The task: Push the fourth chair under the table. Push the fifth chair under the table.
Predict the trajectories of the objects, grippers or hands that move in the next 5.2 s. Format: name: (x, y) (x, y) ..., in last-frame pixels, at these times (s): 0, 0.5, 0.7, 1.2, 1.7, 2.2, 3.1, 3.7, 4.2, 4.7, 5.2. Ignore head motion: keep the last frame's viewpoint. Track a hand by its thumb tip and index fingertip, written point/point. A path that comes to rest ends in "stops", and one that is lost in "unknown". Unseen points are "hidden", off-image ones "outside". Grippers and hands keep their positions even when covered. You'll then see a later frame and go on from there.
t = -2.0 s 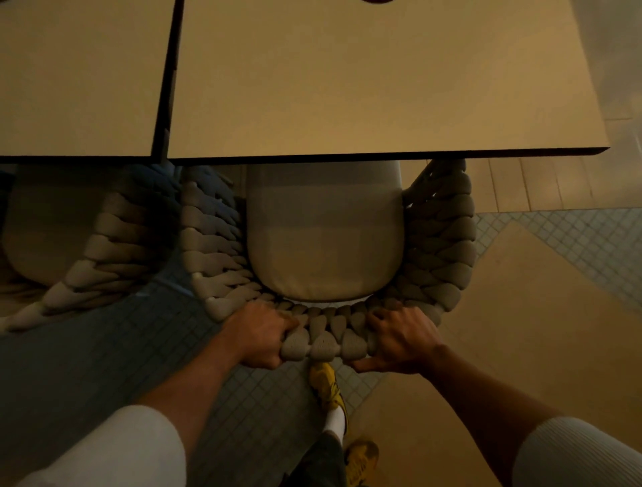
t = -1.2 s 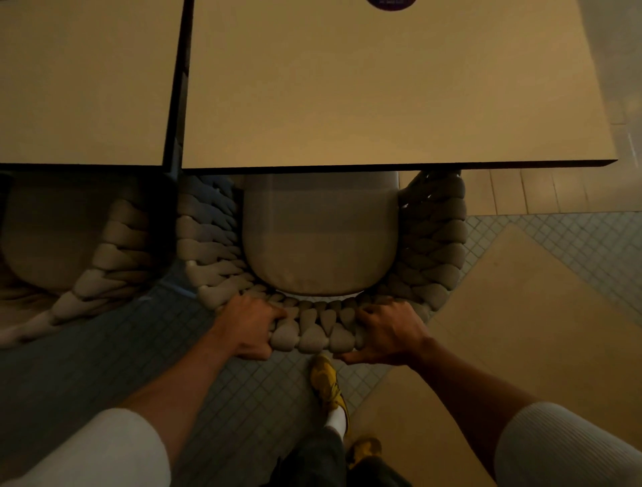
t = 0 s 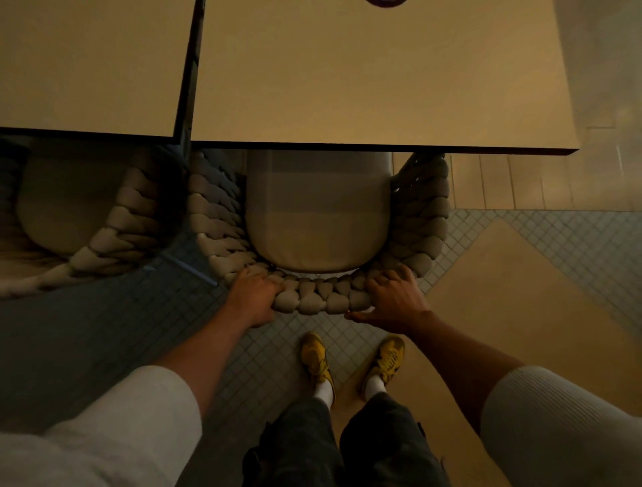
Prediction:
woven grey armchair: (78, 213) (78, 213) (78, 213) (78, 213) (78, 213) (78, 213) (64, 214) (74, 224) (64, 232) (57, 238) (56, 240)
left hand: (275, 311)/(285, 289) (283, 320)/(276, 292) (268, 339)/(267, 328) (193, 395)/(195, 387) (84, 465)/(83, 452) outside outside outside outside outside outside
right hand: (347, 314)/(367, 285) (383, 320)/(386, 299) (388, 325)/(390, 320) (319, 324)/(337, 329) (186, 333)/(211, 325) (51, 319)/(79, 329) (73, 222)/(130, 232) (101, 242)/(134, 238) (97, 248)/(136, 240) (89, 261)/(133, 252) (93, 265)/(134, 256)

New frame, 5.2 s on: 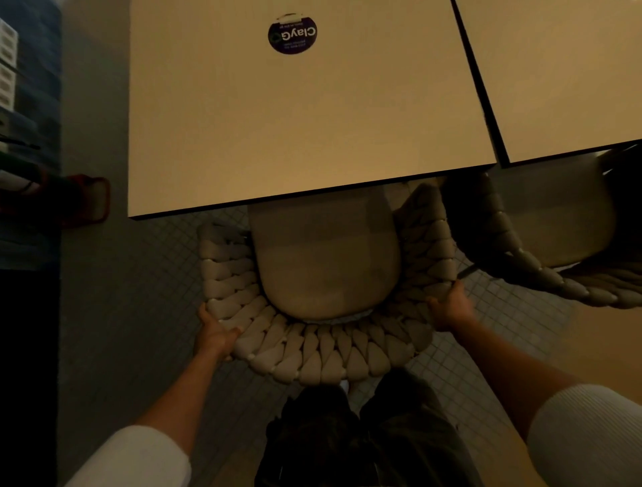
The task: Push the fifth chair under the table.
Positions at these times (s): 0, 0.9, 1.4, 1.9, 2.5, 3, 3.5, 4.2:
woven grey armchair: (554, 226) (554, 226) (554, 226) (554, 226) (554, 226) (554, 226) (554, 226) (575, 211)
woven grey armchair: (327, 283) (334, 281) (333, 282) (331, 279) (329, 268) stops
left hand: (239, 332)/(208, 306) (249, 329)/(214, 301) (248, 327)/(214, 305) (247, 331)/(210, 304) (360, 353)/(352, 343) (518, 360)/(496, 341) (596, 339)/(552, 316) (578, 256)/(525, 256)
right hand: (428, 298)/(454, 282) (437, 296)/(460, 283) (437, 298)/(460, 284) (433, 303)/(460, 287) (482, 341)/(504, 338) outside outside outside

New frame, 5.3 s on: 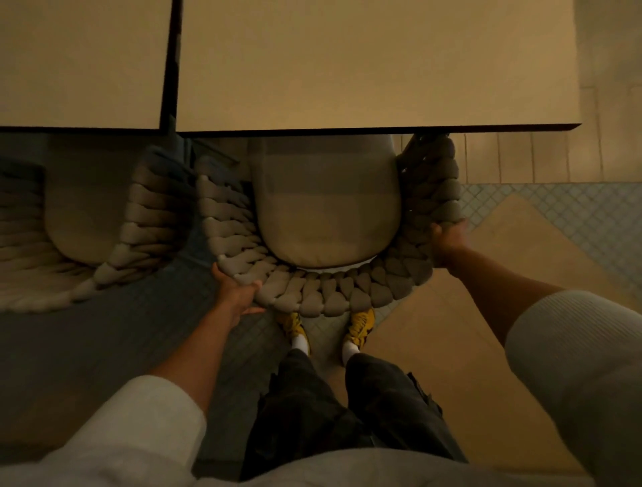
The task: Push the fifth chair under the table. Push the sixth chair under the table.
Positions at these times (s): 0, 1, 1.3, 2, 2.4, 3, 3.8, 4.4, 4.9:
woven grey armchair: (329, 226) (338, 233) (338, 234) (337, 234) (316, 232) (316, 232) hidden hidden hidden
left hand: (260, 284)/(224, 261) (259, 289)/(228, 260) (259, 289)/(226, 260) (257, 289)/(221, 259) (255, 305)/(251, 298) (95, 398)/(83, 389) outside outside outside
right hand: (435, 226)/(460, 225) (435, 261)/(458, 263) (434, 253)/(462, 261) (419, 275)/(458, 265) (418, 301)/(443, 290) (181, 335)/(208, 313) outside outside outside

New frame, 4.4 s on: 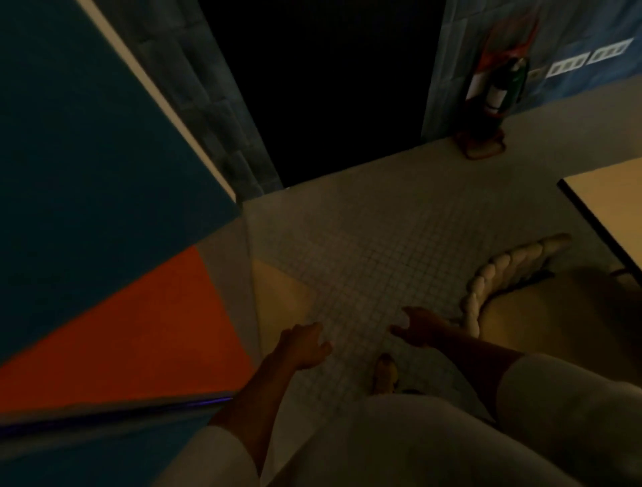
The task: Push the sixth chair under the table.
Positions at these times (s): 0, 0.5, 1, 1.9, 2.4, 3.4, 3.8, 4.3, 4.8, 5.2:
left hand: (334, 343)/(319, 326) (347, 236)/(335, 232) (416, 131)/(412, 134) (592, 65)/(582, 71) outside outside outside outside outside outside
right hand: (383, 324)/(407, 305) (400, 246)/(416, 243) (445, 133)/(468, 154) (602, 92)/(625, 113) outside outside outside outside outside outside

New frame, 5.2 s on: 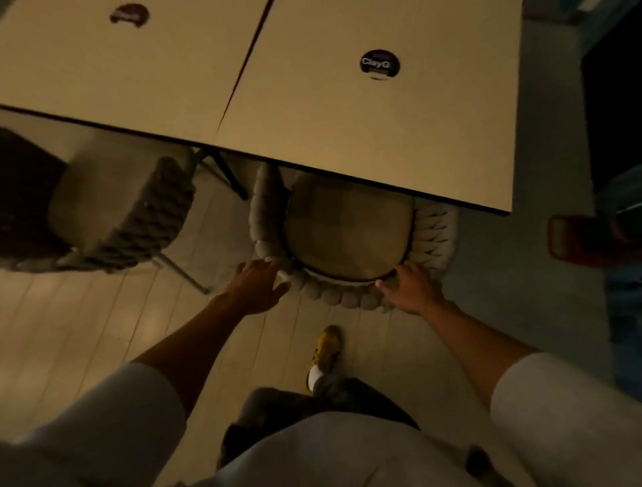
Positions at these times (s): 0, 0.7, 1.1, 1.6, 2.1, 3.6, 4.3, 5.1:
woven beige armchair: (349, 239) (336, 238) (336, 247) (323, 257) (309, 256) (313, 254) (314, 251) (318, 245)
left hand: (291, 282)/(282, 261) (275, 222)/(255, 217) (263, 240)/(261, 241) (250, 255)/(244, 253) (236, 253)/(221, 245) (238, 247)/(218, 235) (226, 246)/(212, 232) (207, 323)/(213, 296)
right hand: (376, 278)/(393, 270) (411, 265)/(446, 269) (426, 268)/(457, 272) (406, 291)/(434, 290) (386, 297)/(413, 295) (384, 286)/(415, 284) (368, 286)/(410, 292) (263, 348)/(292, 333)

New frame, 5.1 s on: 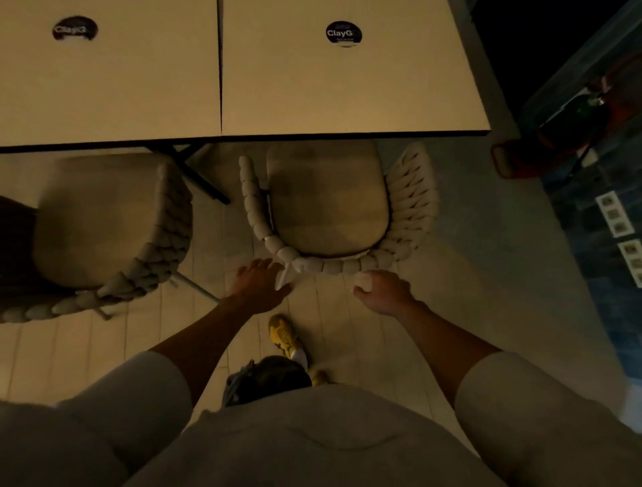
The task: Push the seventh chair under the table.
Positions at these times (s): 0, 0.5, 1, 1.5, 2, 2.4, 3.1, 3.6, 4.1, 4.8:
woven beige armchair: (90, 236) (90, 236) (90, 236) (90, 236) (90, 236) (104, 235) (127, 249) (128, 257) (132, 258) (138, 260)
left hand: (295, 283)/(283, 265) (261, 348)/(244, 331) (166, 381)/(153, 363) (25, 379)/(19, 356) (15, 309)/(21, 306) (1, 258)/outside outside outside outside outside
right hand: (351, 287)/(364, 272) (333, 342)/(347, 319) (248, 352)/(263, 331) (136, 347)/(172, 317) (112, 283)/(153, 270) (119, 238)/(161, 233) (133, 254)/(167, 237) (131, 275)/(165, 253) (151, 265)/(179, 241) (166, 262)/(189, 238)

